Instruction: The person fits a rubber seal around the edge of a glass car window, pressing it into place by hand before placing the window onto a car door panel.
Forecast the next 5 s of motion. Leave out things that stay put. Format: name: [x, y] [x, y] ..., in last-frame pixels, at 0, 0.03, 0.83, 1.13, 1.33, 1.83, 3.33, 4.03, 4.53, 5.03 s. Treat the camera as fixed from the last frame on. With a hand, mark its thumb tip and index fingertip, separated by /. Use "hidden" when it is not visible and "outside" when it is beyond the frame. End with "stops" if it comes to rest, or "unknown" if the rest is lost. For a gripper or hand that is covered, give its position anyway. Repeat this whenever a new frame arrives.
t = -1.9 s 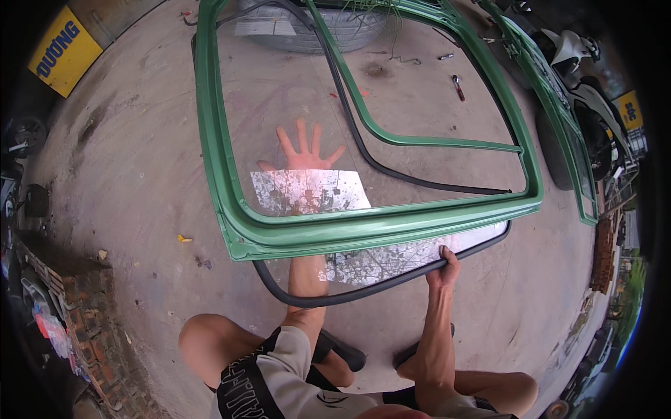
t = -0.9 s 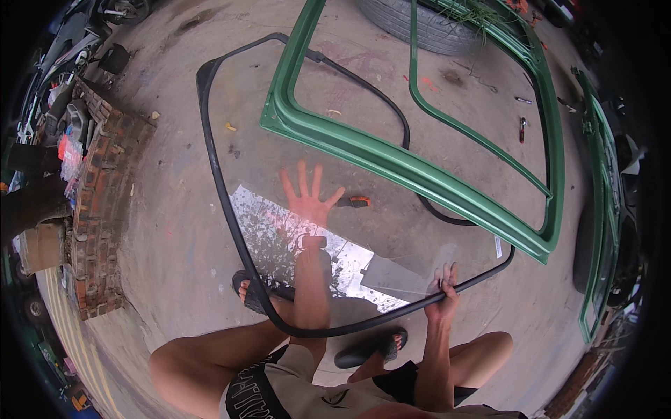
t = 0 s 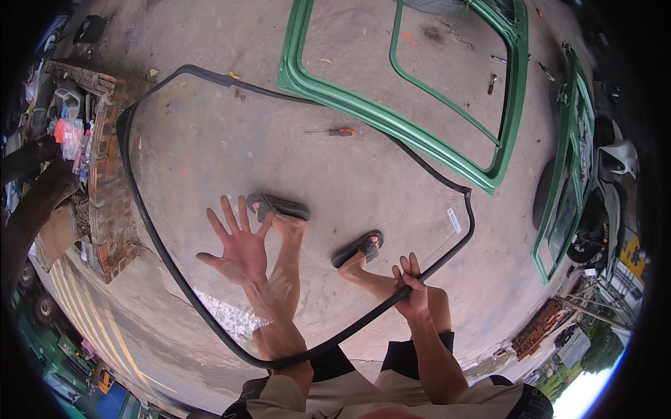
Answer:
glass car window pane: [273, 241] [271, 248] [285, 415] outside outside [552, 398] [636, 205] [597, 147] [577, 128] [568, 120]
black rubber window seal: [315, 352] [314, 360] outside outside outside outside [640, 251] [606, 151] [586, 125] [575, 113]
left hand: [194, 257]/[208, 208] [192, 264]/[206, 215] outside/[197, 390] outside outside unknown
right hand: [405, 278]/[411, 255] [406, 282]/[413, 259] [407, 407]/[416, 384] outside/[433, 408] outside/[456, 410] [558, 377]/[566, 353] [606, 284]/[601, 277] [586, 216]/[577, 221] [566, 189]/[557, 192] [555, 179]/[546, 185]

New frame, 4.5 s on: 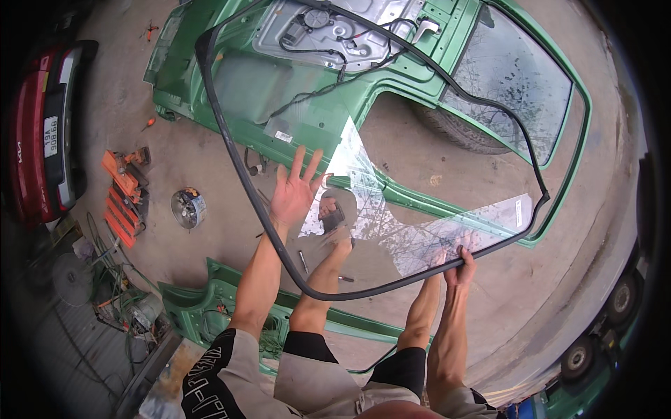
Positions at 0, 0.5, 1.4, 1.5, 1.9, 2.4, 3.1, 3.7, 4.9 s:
glass car window pane: [335, 183] [327, 175] [357, 171] [363, 181] [360, 173] [376, 170] [406, 168] [442, 179] [435, 196]
black rubber window seal: [346, 296] [332, 278] [353, 251] [352, 254] [348, 248] [363, 250] [408, 241] [445, 229] [439, 227]
left hand: [277, 164]/[300, 146] [274, 153]/[296, 139] [272, 178]/[293, 183] [271, 181]/[294, 186] [273, 177]/[289, 190] [307, 225]/[315, 233] [517, 225]/[505, 219] [506, 197]/[494, 190] [512, 198]/[501, 192]
right hand: [461, 249]/[465, 230] [444, 241]/[451, 227] [453, 223]/[453, 216] [456, 223]/[452, 217] [454, 214]/[441, 219] [488, 226]/[482, 230] [523, 202]/[515, 200] [520, 205]/[507, 206] [531, 173]/[513, 184]

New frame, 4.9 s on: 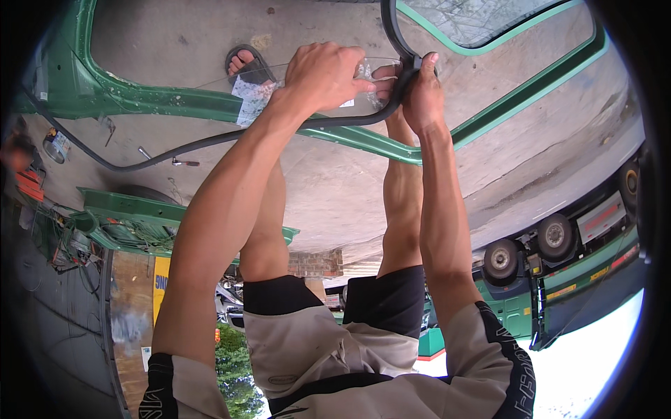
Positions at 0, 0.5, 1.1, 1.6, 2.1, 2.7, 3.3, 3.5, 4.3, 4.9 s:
glass car window pane: [178, 100] [189, 105] [193, 108] [201, 107] [193, 105] [203, 96] [231, 88] [242, 83] [245, 79] [292, 67]
black rubber window seal: [183, 150] [188, 149] [190, 146] [198, 144] [194, 146] [202, 141] [229, 127] [229, 124] [218, 130] [235, 118]
left hand: [368, 88]/[346, 73] [371, 87]/[352, 70] [372, 86]/[356, 70] [373, 86]/[357, 70] [365, 71]/[345, 54] [327, 98]/[346, 97] [333, 93]/[344, 98] [335, 88]/[345, 97] [333, 89]/[347, 93] [303, 94]/[345, 79]
right hand: [434, 53]/[388, 60] [418, 41]/[385, 52] [427, 45]/[393, 48] [413, 42]/[389, 51] [392, 38]/[386, 47] [381, 45]/[377, 36] [377, 38]/[380, 43] [378, 33]/[380, 42] [313, 54]/[314, 46] [317, 52]/[310, 40]

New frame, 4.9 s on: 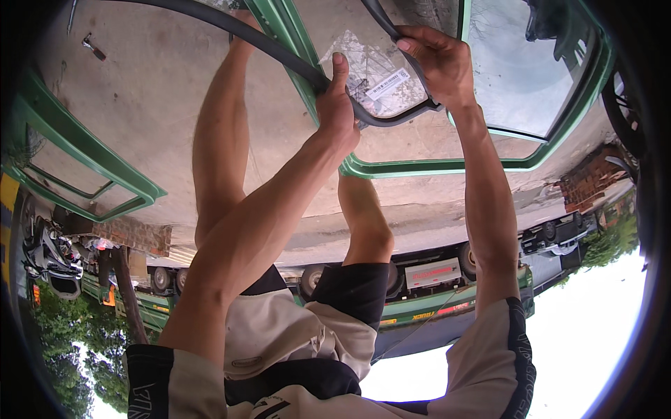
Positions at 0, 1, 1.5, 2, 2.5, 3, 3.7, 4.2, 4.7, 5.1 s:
glass car window pane: [273, 21] [279, 25] outside hidden hidden hidden hidden hidden hidden hidden
black rubber window seal: [225, 21] [231, 25] outside outside hidden hidden hidden hidden hidden hidden
left hand: [336, 56]/[357, 71] [335, 56]/[361, 71] [336, 66]/[351, 94] [353, 102]/[337, 122] [58, 56]/[75, 55] unknown
right hand: [399, 45]/[400, 32] [418, 57]/[407, 52] [369, 37]/[384, 31] [357, 22]/outside [176, 133]/[212, 107] [131, 185]/[141, 179] unknown

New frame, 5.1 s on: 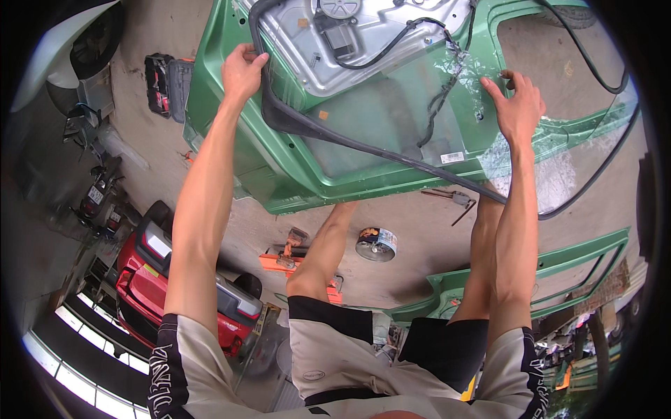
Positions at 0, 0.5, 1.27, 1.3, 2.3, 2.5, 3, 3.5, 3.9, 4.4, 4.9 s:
glass car window pane: [430, 89] [416, 90] [413, 94] [413, 94] [408, 110] [411, 112] [410, 109] [417, 112] [418, 115] [414, 116] [409, 115]
black rubber window seal: [440, 173] [428, 172] [422, 172] [422, 173] [411, 170] [411, 169] [417, 169] [425, 172] stops
left hand: [264, 55]/[250, 49] [258, 51]/[258, 50] [271, 3]/[263, 2] [270, 2]/outside outside outside [308, 15]/outside [345, 20]/outside [349, 11]/[352, 5] [373, 12]/[352, 26] [394, 15]/[363, 18]
right hand: [483, 76]/[503, 74] [469, 74]/[490, 79] [467, 73]/[489, 83] [467, 73]/[489, 82] [473, 75]/[495, 87] [470, 74]/[494, 87] [470, 69]/[493, 83] [471, 72]/[491, 79] [468, 74]/[487, 79] [469, 75]/[486, 79] [462, 70]/[481, 76]

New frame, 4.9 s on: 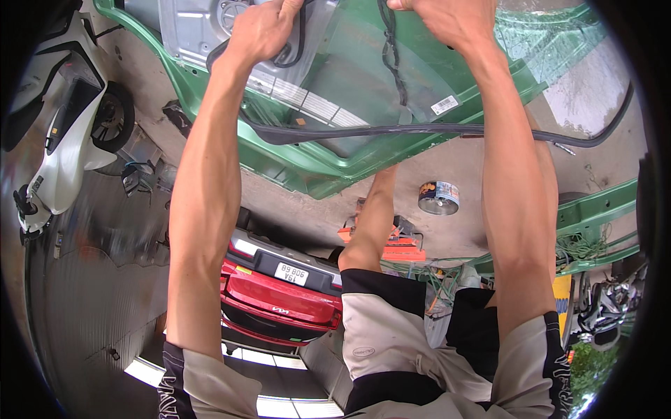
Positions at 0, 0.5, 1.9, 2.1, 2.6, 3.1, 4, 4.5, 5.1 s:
glass car window pane: [414, 63] [407, 58] [384, 59] [383, 60] [381, 59] [399, 67] [445, 57] [439, 63] [387, 99]
black rubber window seal: [425, 128] [430, 130] [433, 126] [430, 126] [429, 124] [431, 129] [497, 123] [477, 124] [412, 138]
left hand: outside/[284, 10] [258, 72]/[233, 42] [265, 124]/[256, 121] [273, 118]/[264, 116] [274, 107]/[258, 134] [353, 127]/[323, 107] [393, 115]/[404, 125] [396, 119]/[407, 127] [394, 139]/[402, 141]
right hand: [397, 5]/outside [401, 6]/outside [414, 0]/outside outside [412, 0]/outside outside [461, 114]/[465, 120] [438, 147]/[446, 161] [514, 183]/[542, 203]

